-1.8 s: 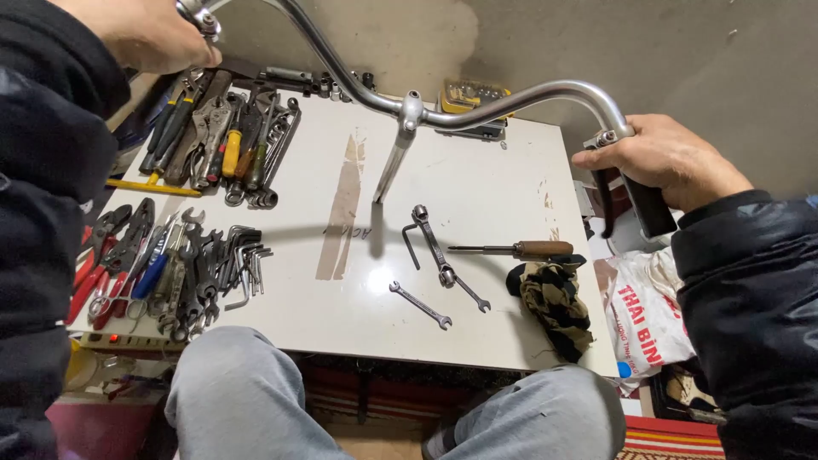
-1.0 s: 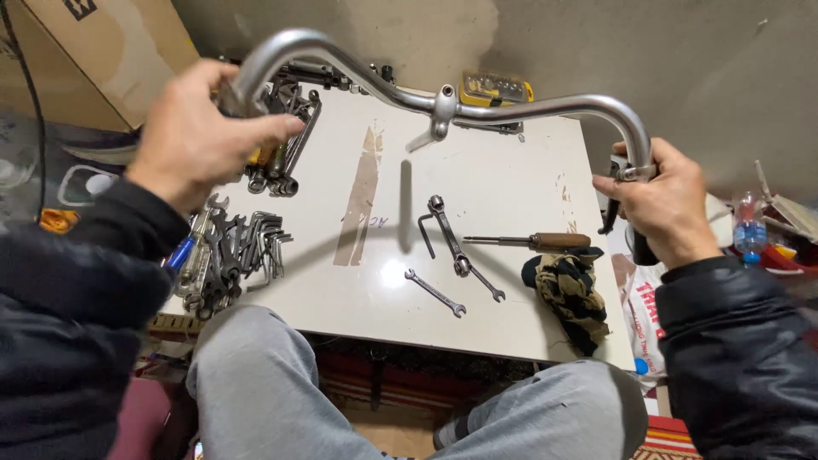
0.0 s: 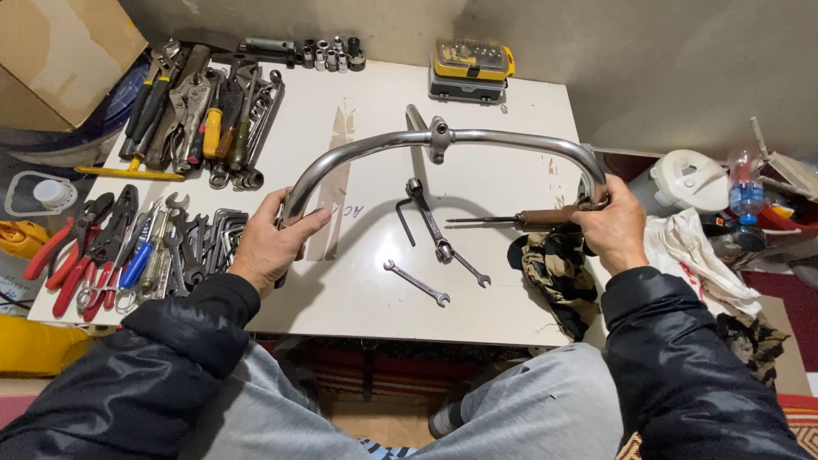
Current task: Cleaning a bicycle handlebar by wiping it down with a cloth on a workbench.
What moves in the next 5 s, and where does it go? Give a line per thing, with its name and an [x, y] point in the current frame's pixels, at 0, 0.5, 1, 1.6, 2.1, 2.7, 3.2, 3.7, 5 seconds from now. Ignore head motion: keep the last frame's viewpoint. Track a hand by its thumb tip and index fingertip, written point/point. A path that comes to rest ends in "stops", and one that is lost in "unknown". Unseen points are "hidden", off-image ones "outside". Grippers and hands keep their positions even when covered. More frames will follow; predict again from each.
chrome bicycle handlebar with stem: [438, 135] [440, 145] [451, 148] [448, 152] [440, 155] stops
camouflage cloth: [556, 276] [556, 276] [556, 276] [561, 280] [540, 249] [493, 249] [576, 212] [573, 213] [562, 203]
left hand: [327, 211]/[302, 197] [334, 227]/[308, 207] [345, 228]/[308, 210] [348, 222]/[345, 208] [361, 206]/[345, 214] [361, 216]/[346, 220] [360, 215]/[345, 228] [361, 204]/[332, 233] [358, 194]/[334, 231]
right hand: [571, 216]/[589, 192] [569, 218]/[591, 188] [560, 291]/[588, 262] [588, 319]/[592, 298] [536, 261]/[554, 255] [514, 279]/[518, 262] [604, 221]/[620, 194] [580, 219]/[599, 187] [570, 209]/[580, 186]

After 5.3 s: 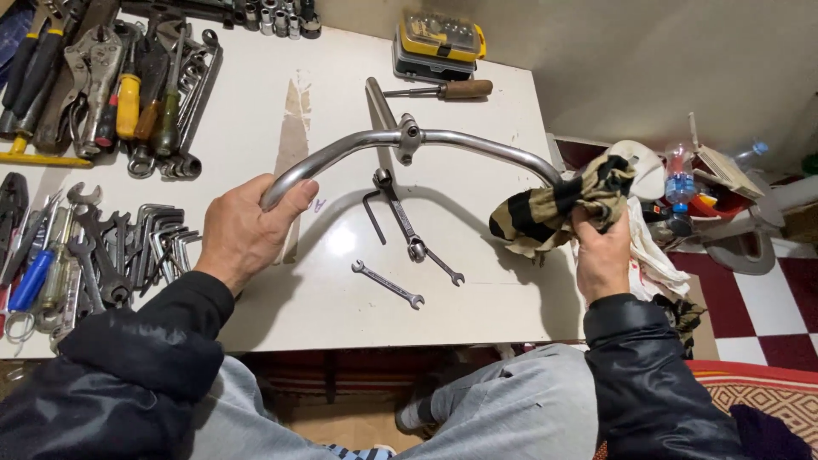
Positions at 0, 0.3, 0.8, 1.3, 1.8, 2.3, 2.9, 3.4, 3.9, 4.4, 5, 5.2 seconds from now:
chrome bicycle handlebar with stem: [409, 137] [412, 136] [407, 133] [407, 118] [401, 118] [402, 116] [443, 122] [410, 122] stops
camouflage cloth: [565, 204] [551, 222] [543, 219] [398, 198] [301, 190] [301, 189] [345, 158] [263, 193] [326, 136] [283, 174] [274, 173] [293, 175]
left hand: [315, 181]/[286, 219] [316, 179]/[289, 217] [272, 152]/[293, 211] [286, 259]/[245, 171] [277, 257]/[248, 177] [266, 244]/[250, 185] [276, 253]/[255, 194] [264, 251]/[250, 195] [271, 251]/[257, 197] [275, 257]/[256, 197] [267, 255]/[251, 193] [276, 256]/[256, 193]
right hand: [573, 211]/[592, 194] [544, 217]/[564, 202] [559, 218]/[575, 217] [389, 212]/[396, 147] [300, 150]/[301, 128] [320, 189]/[333, 177] [347, 109]/[361, 101] [257, 192]/[261, 166] [328, 127]/[328, 114] [283, 148]/[284, 126] [269, 179]/[283, 140] [279, 174]/[326, 138]

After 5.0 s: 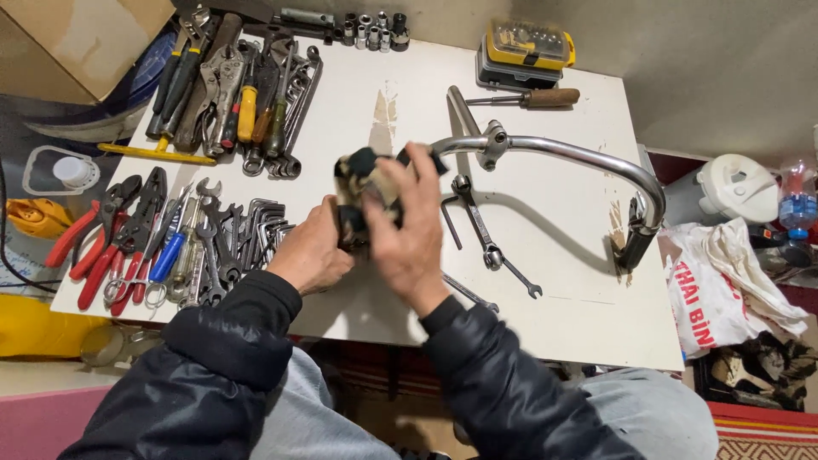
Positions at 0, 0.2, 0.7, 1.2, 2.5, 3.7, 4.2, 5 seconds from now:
camouflage cloth: [367, 192] [382, 193] [443, 156] [374, 204] [553, 189] [611, 190] [617, 196] [550, 168]
left hand: [349, 263]/[339, 206] [357, 264]/[344, 206] [353, 260]/[343, 207] [353, 259]/[344, 200] [404, 239]/[364, 181] [402, 198]/[396, 172] [405, 200]/[401, 172] [403, 199]/[393, 184]
right hand: [362, 196]/[377, 162] [369, 192]/[413, 161] [460, 128]/[464, 142] [348, 199]/[386, 184] [559, 185]/[585, 143] [608, 197]/[620, 179] [609, 188]/[643, 188] [577, 181]/[575, 134]

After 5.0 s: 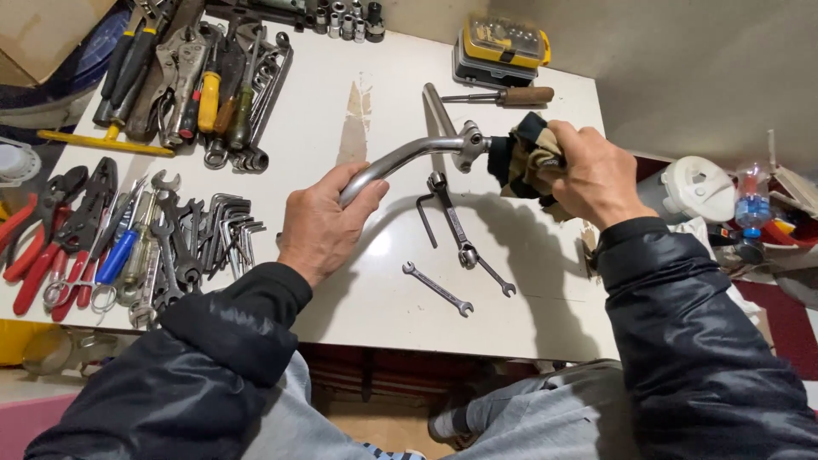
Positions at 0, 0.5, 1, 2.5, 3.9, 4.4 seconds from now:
camouflage cloth: [527, 160] [486, 155] [595, 113] [485, 148] [584, 201] [674, 227]
left hand: [381, 187]/[369, 171] [371, 186]/[363, 191] [370, 191]/[365, 204] [372, 192]/[360, 204] [371, 193]/[367, 198] [382, 189]/[368, 198]
right hand: [552, 174]/[552, 126] [514, 165]/[502, 126] [634, 102]/[629, 75] [500, 142]/[503, 132] [600, 223]/[614, 179] [763, 224]/[736, 223]

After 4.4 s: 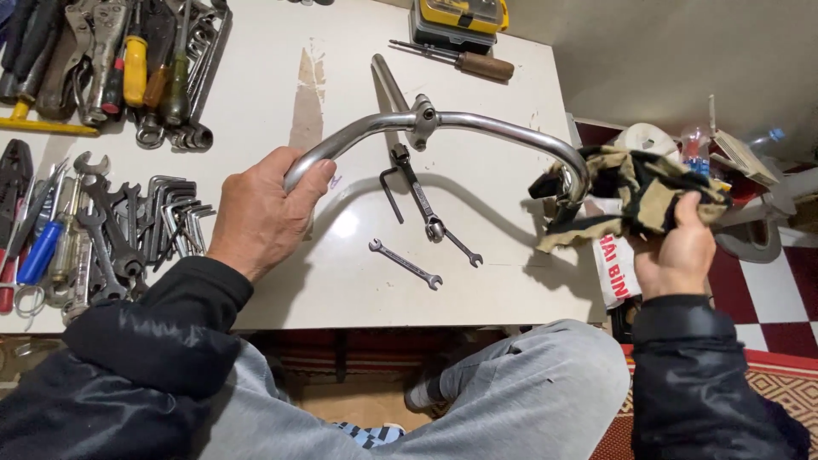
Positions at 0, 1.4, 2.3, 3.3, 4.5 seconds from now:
camouflage cloth: [626, 194] [569, 214] [573, 214] [573, 210] [551, 197]
right hand: [704, 188]/[681, 188] [571, 207]/[582, 194] [584, 203]/[593, 193] [594, 193]/[595, 184] [551, 172]/[551, 162]

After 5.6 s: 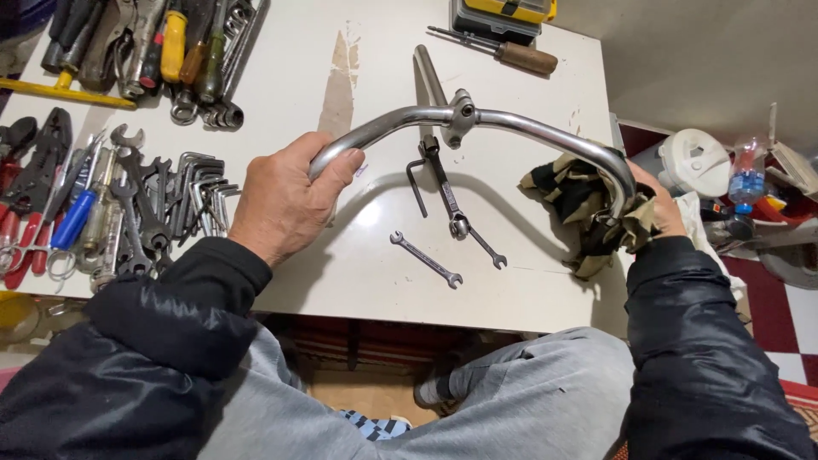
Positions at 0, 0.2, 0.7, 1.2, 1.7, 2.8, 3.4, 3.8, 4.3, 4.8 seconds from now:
camouflage cloth: [588, 208] [589, 212] [586, 210] [640, 219] [601, 223] [588, 214] [588, 218] [594, 218] [675, 216] [584, 183]
right hand: [614, 179]/[600, 162] [609, 182]/[597, 166] [615, 181]/[606, 159] [706, 200]/[687, 190] [605, 218]/[619, 206] [591, 191]/[612, 187] [596, 195]/[611, 189] [597, 215]/[603, 189] [721, 204]/[737, 185] [602, 181]/[611, 139]

